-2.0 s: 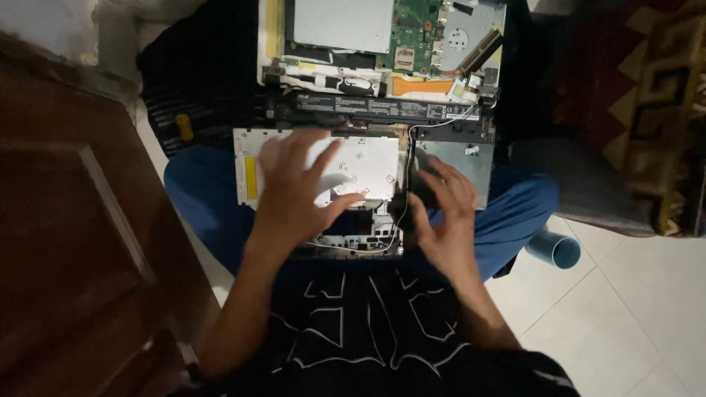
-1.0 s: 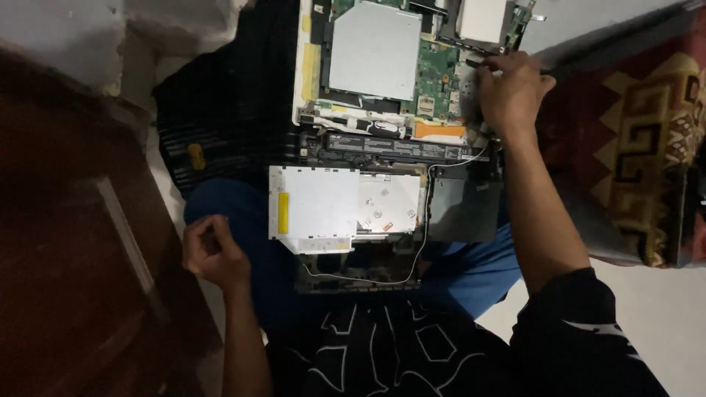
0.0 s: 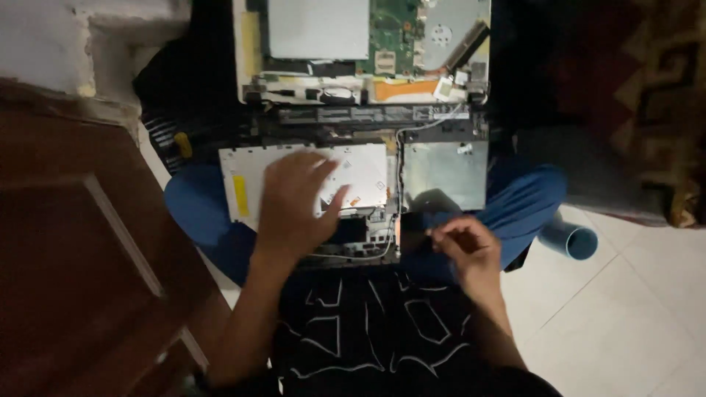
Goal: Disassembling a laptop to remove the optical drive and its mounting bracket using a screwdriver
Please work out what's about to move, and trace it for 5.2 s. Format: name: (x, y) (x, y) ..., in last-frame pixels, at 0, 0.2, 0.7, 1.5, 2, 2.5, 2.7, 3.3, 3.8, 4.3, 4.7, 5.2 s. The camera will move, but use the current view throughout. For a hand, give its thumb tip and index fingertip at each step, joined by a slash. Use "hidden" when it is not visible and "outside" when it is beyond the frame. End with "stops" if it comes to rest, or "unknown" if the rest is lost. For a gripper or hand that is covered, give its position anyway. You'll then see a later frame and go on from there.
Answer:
silver optical drive with yellow label: (303, 182) (303, 179) (307, 180) (269, 206) (230, 232) (222, 234) (219, 232) (227, 216) (238, 205) (248, 200) (253, 196) (277, 197)
small black bracket piece: (428, 233) (428, 236) (426, 231) (352, 221) (299, 232) (291, 237) (291, 234) (284, 231) (284, 229) (297, 226) (316, 231) (465, 27)
left hand: (349, 185)/(337, 162) (382, 195)/(384, 135) (382, 200)/(389, 137) (306, 198)/(295, 170) (288, 229)/(257, 207) (284, 231)/(259, 211) (280, 231)/(257, 205) (285, 217)/(264, 191) (294, 211)/(277, 182) (302, 207)/(287, 180) (311, 206)/(292, 179) (331, 198)/(323, 166)
right hand: (436, 238)/(442, 232) (426, 243)/(425, 235) (416, 240)/(422, 219) (357, 223)/(360, 218) (337, 229)/(335, 224) (326, 234)/(326, 221) (328, 234)/(332, 226) (332, 252)/(319, 224) (324, 227)/(314, 219) (335, 236)/(324, 207) (344, 231)/(340, 221) (475, 38)/(477, 27)

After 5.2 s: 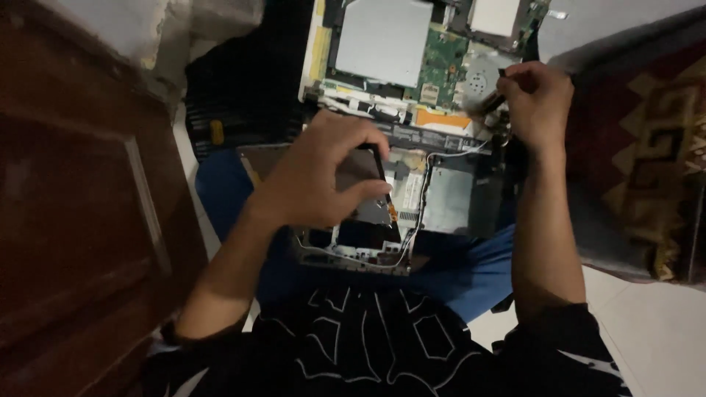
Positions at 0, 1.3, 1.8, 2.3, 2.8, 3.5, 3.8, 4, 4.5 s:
black and white screwdriver: (384, 112) (384, 112) (384, 112) (379, 117) (474, 192) (469, 242) (462, 238) stops
left hand: (383, 192)/(384, 162) (425, 191)/(428, 165) (391, 188)/(392, 166) (239, 191)/(232, 182) (339, 212)/(332, 189) (417, 214)/(421, 179) stops
right hand: (506, 85)/(508, 77) (536, 34)/(537, 22) (439, 107)/(436, 98) (390, 126)/(393, 113) (473, 206)/(482, 184) (460, 249)/(475, 236) (452, 246)/(465, 231) stops

